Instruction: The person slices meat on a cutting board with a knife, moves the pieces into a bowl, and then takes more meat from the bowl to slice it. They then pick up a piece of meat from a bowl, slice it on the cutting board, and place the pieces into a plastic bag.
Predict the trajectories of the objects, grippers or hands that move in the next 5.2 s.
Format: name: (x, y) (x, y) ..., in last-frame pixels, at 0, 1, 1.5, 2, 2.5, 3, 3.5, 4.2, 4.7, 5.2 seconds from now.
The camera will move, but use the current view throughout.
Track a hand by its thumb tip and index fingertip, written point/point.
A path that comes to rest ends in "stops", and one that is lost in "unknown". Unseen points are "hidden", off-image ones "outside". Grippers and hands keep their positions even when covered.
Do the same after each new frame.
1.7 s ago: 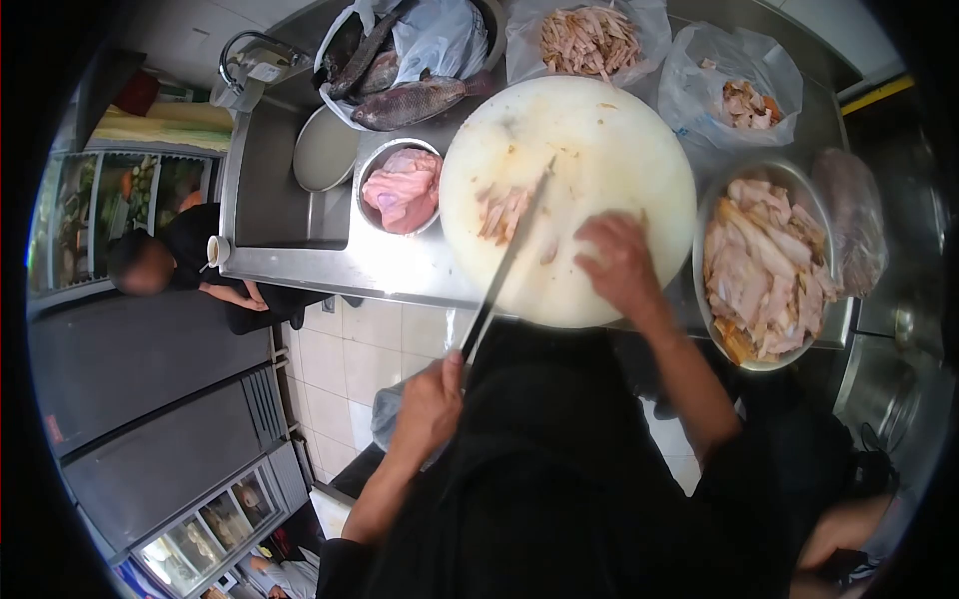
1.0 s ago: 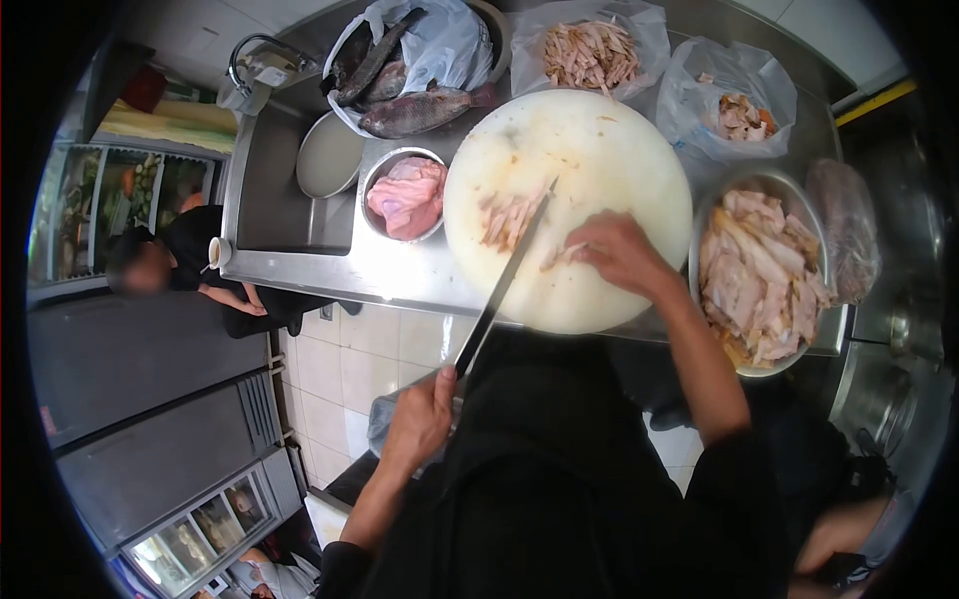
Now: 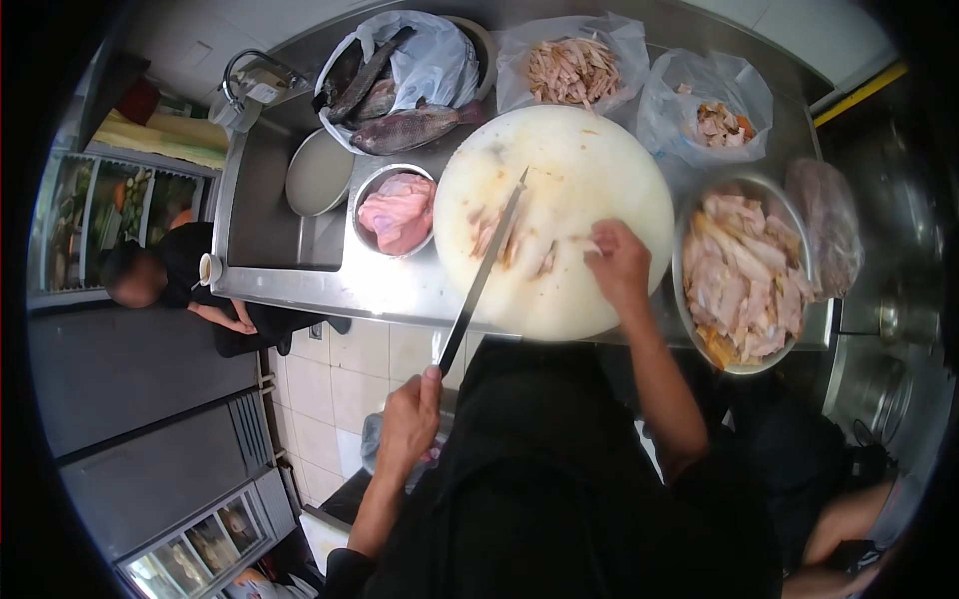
yellow-handled knife: (470, 304) (513, 343) (520, 329) (461, 325) (474, 343) (475, 309) (462, 317) (430, 311) (476, 308) (524, 174)
bunch of thin meat strips: (496, 235) (496, 235) (496, 235) (496, 235) (496, 235) (496, 235) (494, 241) (492, 230) (524, 214) (573, 69)
small pale meat piece: (589, 246) (572, 280) (573, 269) (529, 257) hidden hidden hidden hidden hidden hidden
left hand: (430, 367)/(433, 401) (460, 397)/(448, 425) (476, 372)/(465, 395) (443, 373)/(417, 397) (462, 381)/(434, 397) (423, 367)/(428, 403) (423, 352)/(430, 401) (403, 332)/(410, 381) (444, 322)/(446, 374) (500, 171)/(506, 227)
right hand: (587, 253)/(593, 230) (583, 278)/(585, 272) (579, 269)/(579, 263) (546, 249)/(542, 239) (552, 221)/(543, 216) (542, 217)/(549, 196) (523, 246)/(523, 239) (473, 231)/(521, 197) (515, 214)/(533, 193) (565, 78)/(579, 63)

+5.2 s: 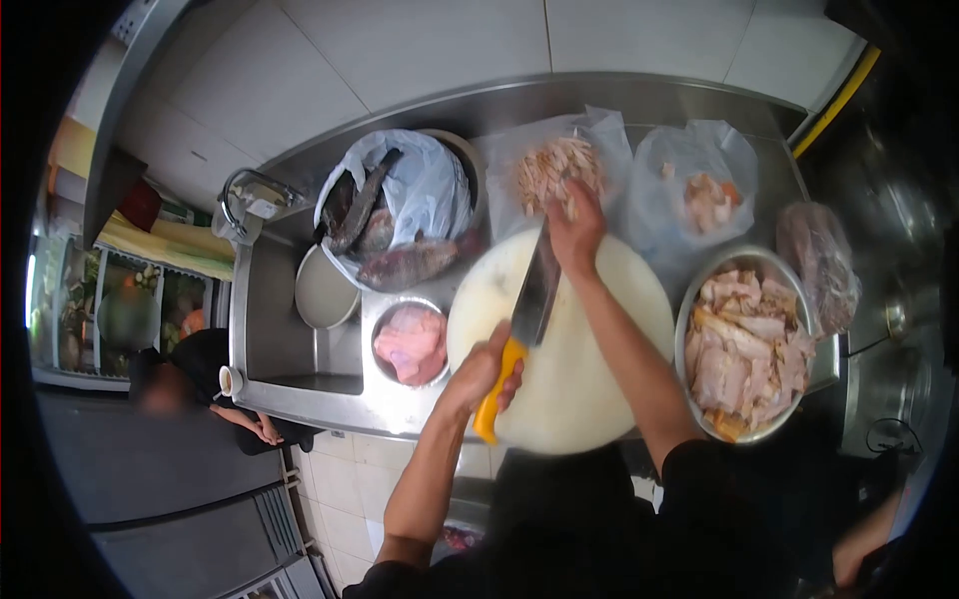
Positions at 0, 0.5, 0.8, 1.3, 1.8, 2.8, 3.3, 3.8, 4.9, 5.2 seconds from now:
yellow-handled knife: (527, 317) (502, 287) (507, 312) (517, 380) (523, 414) (508, 428) (487, 428) (478, 444) (497, 473) (500, 476)
bunch of thin meat strips: (560, 195) (531, 195) hidden hidden hidden hidden hidden hidden hidden hidden
long pale meat slice: hidden hidden hidden (730, 327) (728, 336) (738, 316) (601, 369) (579, 360) (542, 376) (541, 379)
left hand: (505, 318)/(516, 369) (474, 310)/(497, 356) (471, 349)/(496, 392) (481, 417)/(492, 458) (492, 452)/(493, 486) (484, 463)/(489, 493) (466, 465)/(480, 495) (458, 484)/(472, 514) (478, 494)/(476, 529) (476, 497)/(476, 533)
right hand: (554, 200)/(566, 182) (524, 156)/(523, 148) (539, 160)/(537, 154) (762, 332)/(762, 311) (746, 359)/(756, 339) (757, 326)/(747, 312) (626, 355)/(623, 337) (595, 380)/(592, 359) (557, 394)/(554, 381) (560, 394)/(556, 380)

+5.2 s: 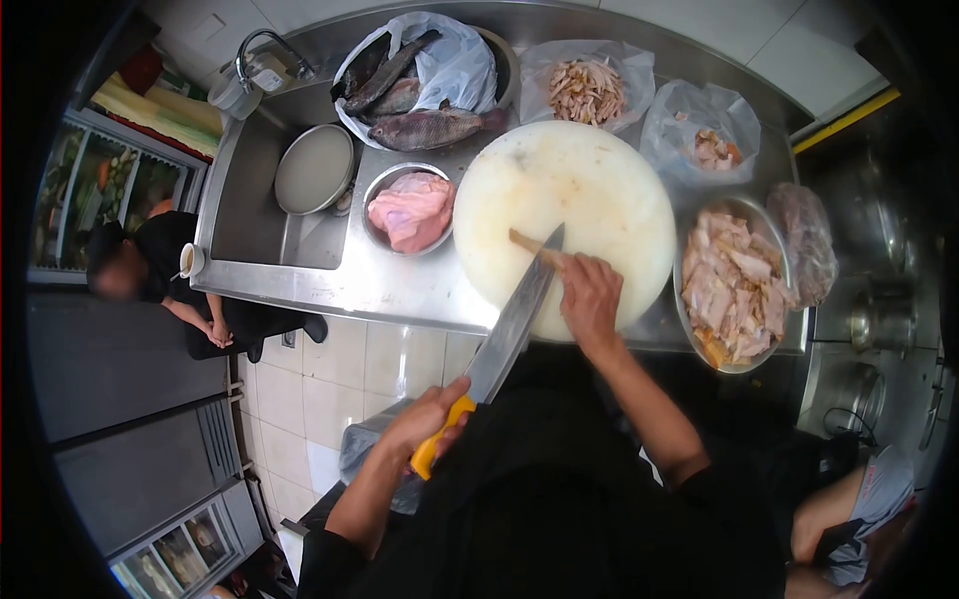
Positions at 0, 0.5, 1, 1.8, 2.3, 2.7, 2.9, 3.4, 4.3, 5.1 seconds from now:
yellow-handled knife: (496, 352) (507, 352) (508, 346) (518, 350) (525, 352) (517, 357) (493, 325) (505, 332) (533, 341) (523, 335)
long pale meat slice: (548, 256) (549, 253) (561, 256) (561, 259) (559, 258) (559, 258) (559, 258) (557, 266) (595, 294) (589, 280)
browned meat skin piece: hidden hidden hidden hidden (607, 252) (648, 242) (639, 235) (647, 241) stops
left hand: (466, 375)/(459, 422) (481, 369)/(471, 413) (481, 361)/(472, 403) (492, 359)/(477, 399) (500, 359)/(484, 400) (488, 369)/(471, 414) (452, 362)/(448, 393) (477, 379)/(461, 407) (504, 392)/(485, 422) (493, 396)/(481, 422)
right hand: (565, 274)/(565, 257) (564, 277)/(564, 259) (594, 293)/(598, 271) (597, 289)/(601, 271) (605, 279)/(616, 269) (645, 254)/(650, 257) (618, 266)/(639, 244) (581, 296)/(584, 290) (606, 312)/(614, 299) (593, 283)/(598, 260)

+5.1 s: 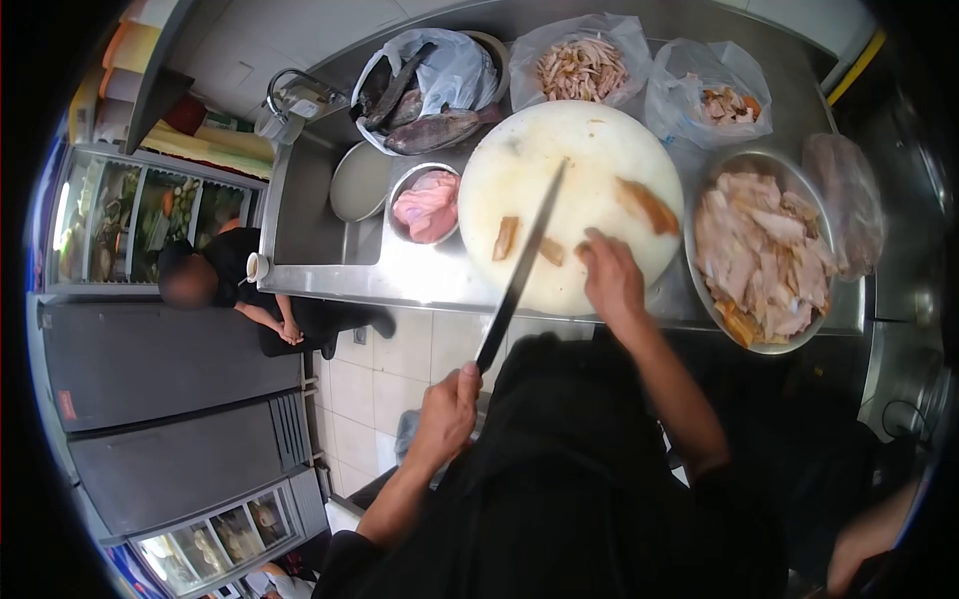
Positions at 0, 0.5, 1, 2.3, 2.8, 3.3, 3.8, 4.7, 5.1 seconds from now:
yellow-handled knife: (508, 307) (466, 343) (475, 320) (484, 305) (482, 307) (512, 317) (497, 349) (495, 300) (517, 277)
long pale meat slice: (584, 252) (531, 227) hidden hidden hidden hidden hidden hidden hidden
browned meat skin piece: (649, 207) (649, 207) (649, 207) (637, 198) (593, 236) (556, 273) (555, 272) (562, 268) (571, 262)
short browned meat chunk: (505, 238) (505, 238) (517, 207) hidden hidden hidden hidden hidden hidden
short browned meat chunk: (550, 250) (523, 220) hidden hidden hidden hidden hidden hidden hidden
left hand: (470, 362)/(473, 391) (439, 376)/(453, 417) (444, 353)/(458, 401) (457, 341)/(471, 386) (460, 341)/(473, 381) (469, 365)/(463, 398) (455, 399)/(445, 428) (457, 361)/(459, 399) (467, 368)/(474, 393)
right hand: (588, 254)/(590, 231) (520, 237)/(529, 211) (519, 219)/(524, 199) (639, 204)/(649, 184) (599, 249)/(587, 218) (565, 275)/(564, 260) (566, 274)/(562, 258) (577, 267)/(577, 254) (603, 264)/(602, 257)

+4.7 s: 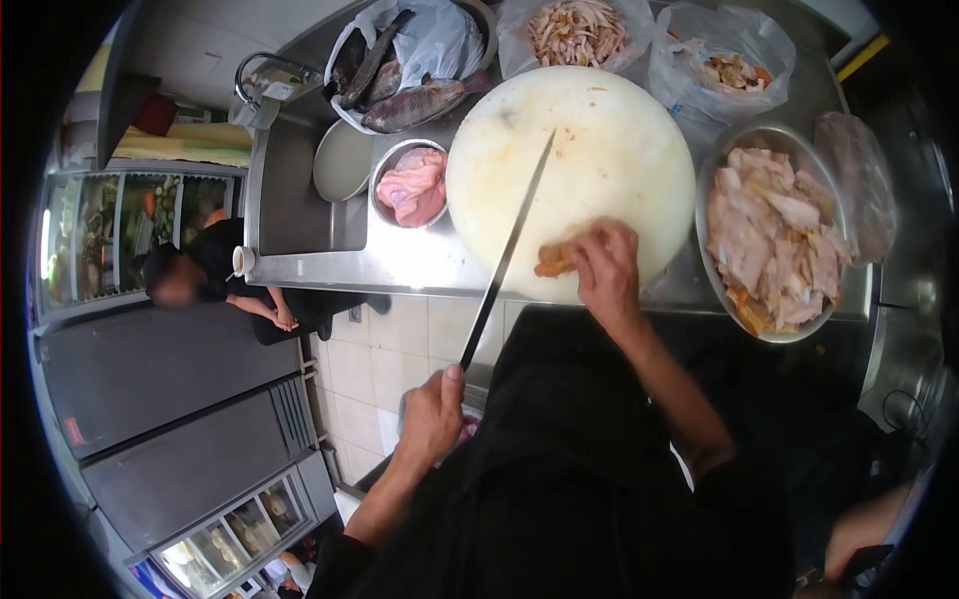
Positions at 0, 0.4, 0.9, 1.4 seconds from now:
yellow-handled knife: (491, 294) (515, 271) (514, 320) (523, 301)
left hand: (454, 365)/(459, 400) (466, 377)/(474, 397) (477, 374)/(474, 403) (491, 337)/(486, 368)
right hand: (581, 253)/(580, 240) (610, 252)/(608, 244) (574, 260)/(570, 240) (574, 261)/(568, 247)

